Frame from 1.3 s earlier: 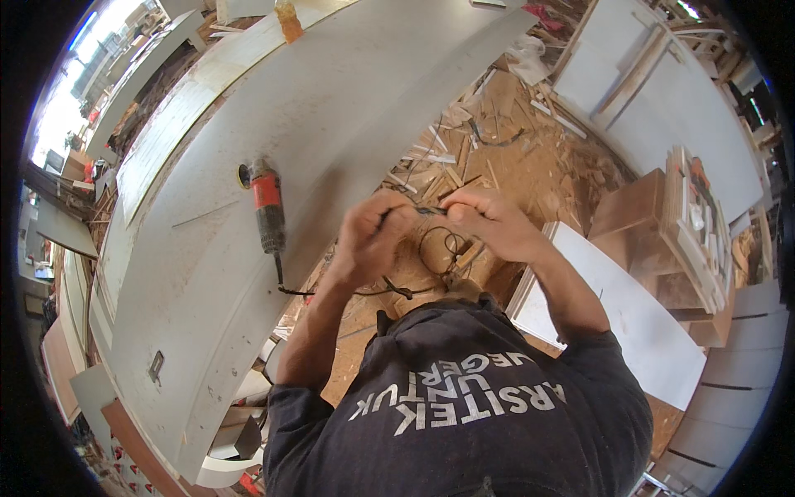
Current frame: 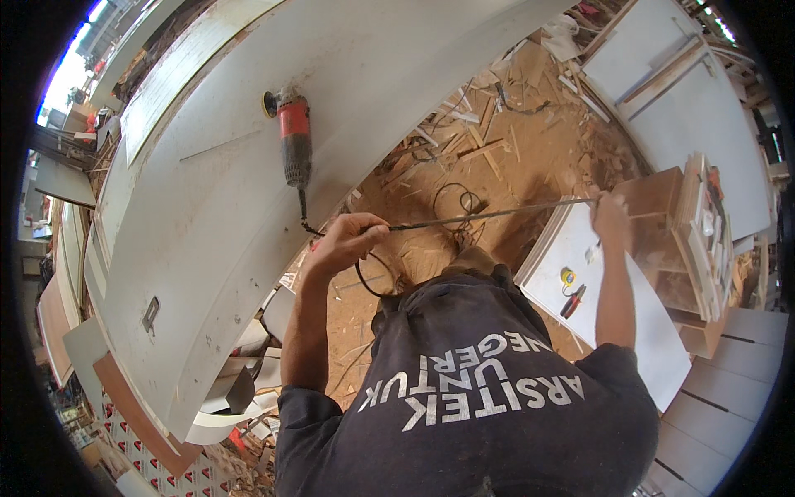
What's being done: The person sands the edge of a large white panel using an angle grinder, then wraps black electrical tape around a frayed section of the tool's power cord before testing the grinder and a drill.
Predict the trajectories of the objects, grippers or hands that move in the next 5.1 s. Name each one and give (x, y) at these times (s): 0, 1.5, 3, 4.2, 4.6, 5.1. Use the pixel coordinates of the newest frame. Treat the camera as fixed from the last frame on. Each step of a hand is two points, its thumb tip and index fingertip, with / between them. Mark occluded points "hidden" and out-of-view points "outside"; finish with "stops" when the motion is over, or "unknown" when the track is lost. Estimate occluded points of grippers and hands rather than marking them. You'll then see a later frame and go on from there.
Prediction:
black power cord with white plug: (460, 219) (413, 253) (386, 226) (377, 256) (385, 244) (386, 254)
left hand: (384, 224)/(385, 235) (426, 303)/(421, 300) (312, 228)/(313, 223) (302, 236)/(299, 229) (302, 237)/(299, 231) (293, 232)/(294, 232)
right hand: (592, 201)/(601, 199) (548, 199)/(551, 208) (532, 230)/(533, 242) (519, 233)/(521, 244) (520, 235)/(522, 244) (522, 240)/(524, 249)

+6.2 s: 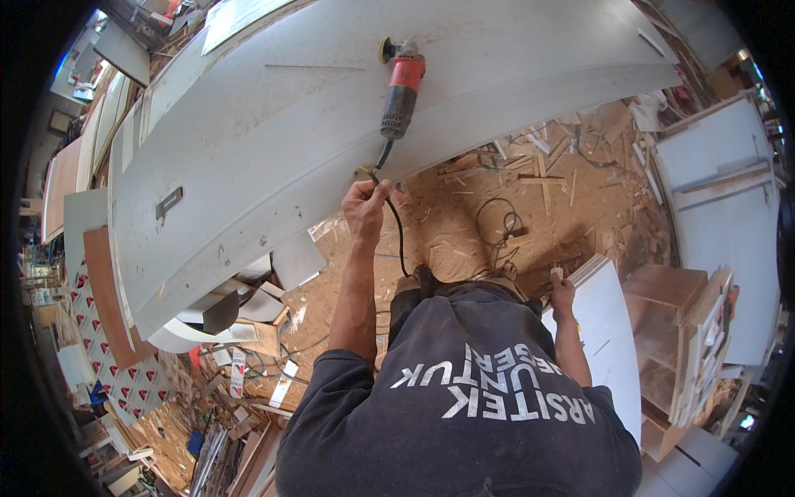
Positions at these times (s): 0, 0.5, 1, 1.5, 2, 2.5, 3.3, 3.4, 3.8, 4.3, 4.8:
black power cord with white plug: (402, 255) (403, 261) (424, 239) (393, 253) (404, 255) (420, 257) (440, 241) (444, 239) (454, 232) (449, 236) (428, 245)
left hand: (385, 182)/(381, 187) (401, 182)/(389, 189) (390, 183)/(394, 179) (399, 177)/(399, 182) (406, 180)/(399, 187) (407, 183)/(399, 184) (386, 179)/(385, 172) (384, 179)/(382, 173) (384, 180)/(384, 174) (379, 180)/(381, 177) (389, 172)/(392, 175)

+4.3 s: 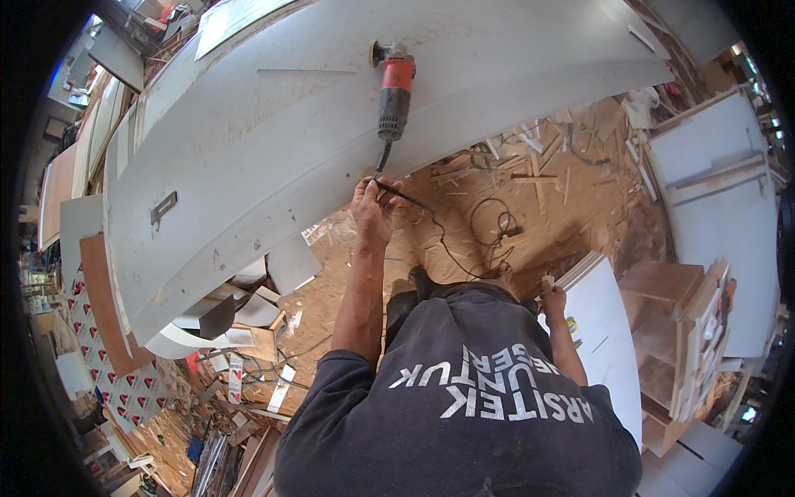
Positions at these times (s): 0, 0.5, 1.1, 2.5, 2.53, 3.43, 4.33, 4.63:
black power cord with white plug: (442, 236) (421, 245) (425, 242) (429, 240) (429, 240) (422, 233) stops

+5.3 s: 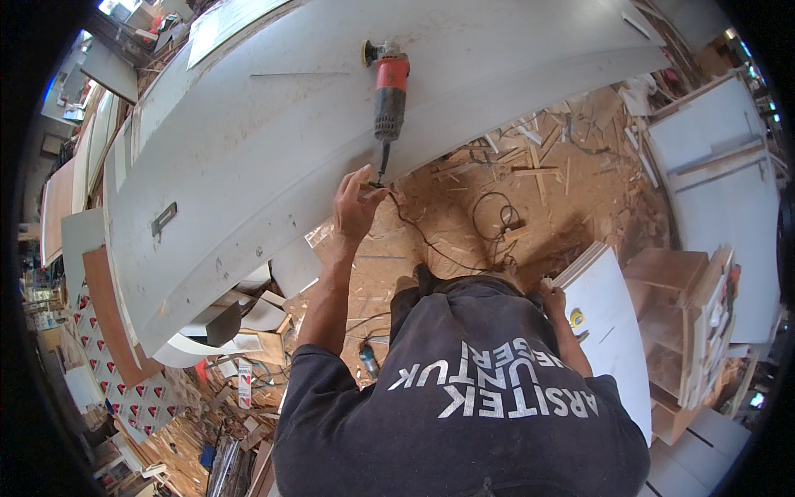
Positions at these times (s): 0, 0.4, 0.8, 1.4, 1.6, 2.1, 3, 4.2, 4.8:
red and black angle grinder: (390, 89) (390, 89) (390, 89) (390, 89) (390, 89) (390, 89) (390, 89) (390, 89) (367, 87)
black power cord with white plug: (425, 239) (431, 231) (418, 244) (430, 225) (436, 221) (420, 241) (423, 244) (439, 237) (438, 216)
left hand: (382, 183)/(373, 173) (379, 186)/(371, 181) (384, 183)/(369, 188) (382, 186)/(371, 180) (381, 187)/(371, 183) (383, 187)/(374, 188) (392, 244)/(382, 235) (456, 229)/(450, 226) (385, 88)/(350, 94)
right hand: (541, 282)/(547, 290) (544, 278)/(545, 291) (544, 283)/(548, 291) (543, 281)/(546, 290) (543, 278)/(547, 287) (542, 281)/(546, 290) (556, 267)/(562, 270) (563, 237)/(566, 240) (563, 260)/(566, 264)

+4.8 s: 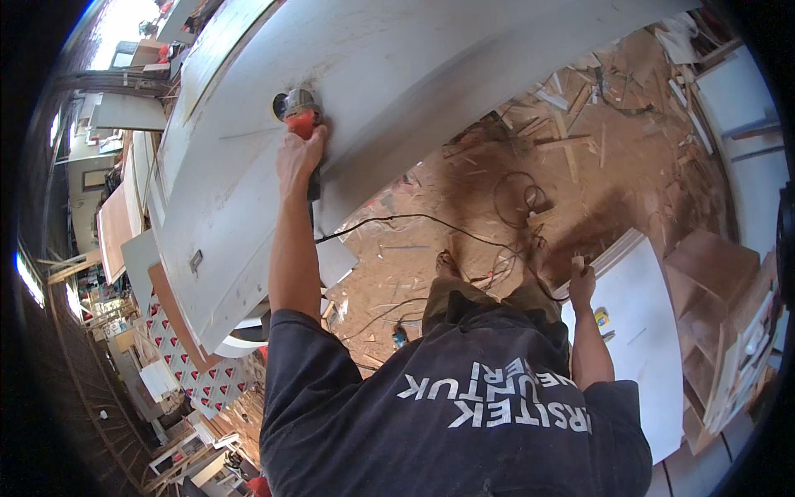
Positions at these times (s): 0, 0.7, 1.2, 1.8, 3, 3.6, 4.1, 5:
red and black angle grinder: (302, 134) (266, 163) hidden hidden hidden hidden (290, 143) (415, 194)
black power cord with white plug: (435, 219) (446, 235) (433, 227) (430, 224) (428, 226) (403, 226) (458, 334) (458, 334)
left hand: (319, 128)/(294, 141) (271, 136)/(262, 142) (295, 138)/(286, 145) (304, 135)/(294, 142) (307, 127)/(296, 133) (295, 128)/(282, 134) (301, 127)/(270, 142) (434, 244)/(402, 207)
right hand: (575, 263)/(581, 266) (548, 225)/(555, 227) (537, 233)/(544, 232) (529, 252)/(538, 253) (526, 239)/(531, 247) (529, 237)/(532, 240) (555, 288)/(554, 299) (447, 160)/(404, 172)

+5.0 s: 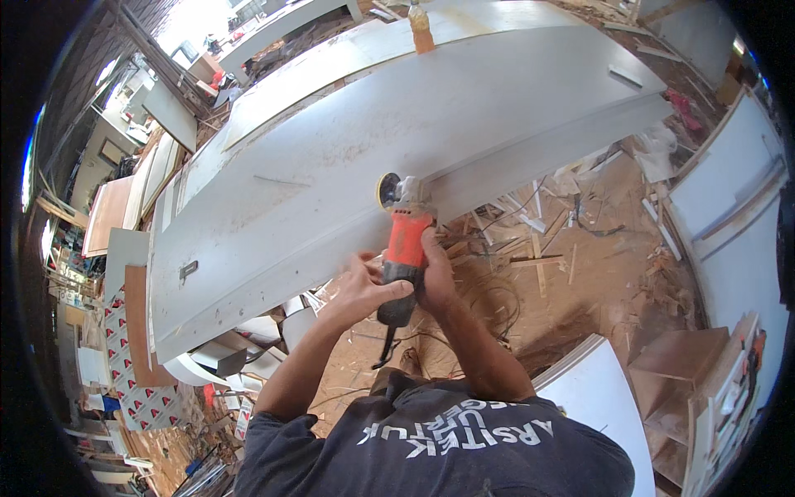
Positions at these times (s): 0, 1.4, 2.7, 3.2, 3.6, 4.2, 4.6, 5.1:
red and black angle grinder: (405, 248) (440, 241) (418, 231) (205, 190) (197, 206) (251, 244) (318, 238) (352, 217)
black power cord with white plug: (422, 332) (422, 332) (405, 338) (432, 273) (483, 345) (537, 388) (566, 445) (619, 419)
left hand: (411, 283)/(392, 262) (443, 318)/(444, 294) (431, 276)/(445, 252) (189, 192)/(210, 158) (204, 213)/(217, 183) (292, 261)/(290, 232) (376, 262)/(359, 230) (432, 251)/(413, 230)
right hand: (432, 230)/(400, 235) (472, 219)/(440, 218) (467, 265)/(432, 250) (576, 332)/(568, 341) (642, 328)/(608, 353) (618, 321)/(581, 349) (651, 328)/(614, 355) (745, 289)/(727, 299)

